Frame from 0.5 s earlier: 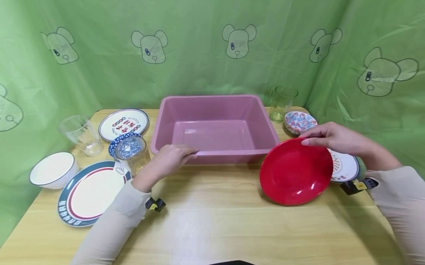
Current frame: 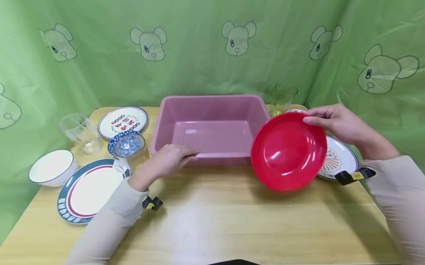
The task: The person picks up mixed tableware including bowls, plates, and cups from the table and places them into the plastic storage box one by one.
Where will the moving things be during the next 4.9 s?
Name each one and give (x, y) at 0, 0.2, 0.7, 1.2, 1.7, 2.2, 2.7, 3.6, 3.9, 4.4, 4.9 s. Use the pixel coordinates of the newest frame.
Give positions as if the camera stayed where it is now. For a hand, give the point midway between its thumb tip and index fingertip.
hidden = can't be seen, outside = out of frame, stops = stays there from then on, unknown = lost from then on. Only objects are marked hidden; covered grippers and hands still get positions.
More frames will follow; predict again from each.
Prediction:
red plate: (289, 152) (281, 139) (263, 121) (247, 109) (234, 102) (220, 94) (213, 90) (199, 101) (197, 105) (193, 113) (193, 123)
left hand: (210, 156) (212, 151) (223, 135) (221, 115) (214, 104) (201, 92) (193, 94) (199, 138) (198, 155) stops
right hand: (311, 121) (306, 112) (293, 100) (278, 91) (267, 88) (253, 82) (247, 83) (231, 94) (228, 97) (222, 104) (221, 111)

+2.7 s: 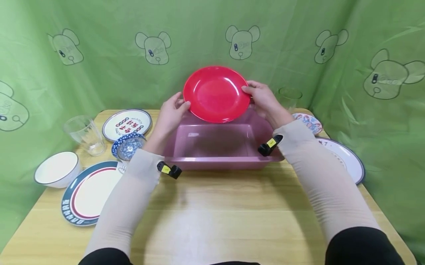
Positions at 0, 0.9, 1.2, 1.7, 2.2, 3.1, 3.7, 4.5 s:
red plate: (216, 94) (202, 104) (199, 108) (196, 116) (196, 126) (197, 135) (198, 138) (198, 138)
left hand: (197, 98) (201, 141) (201, 159) stops
right hand: (250, 87) (234, 97) (231, 100) (225, 107) (224, 115) (225, 123) (227, 128) (225, 117)

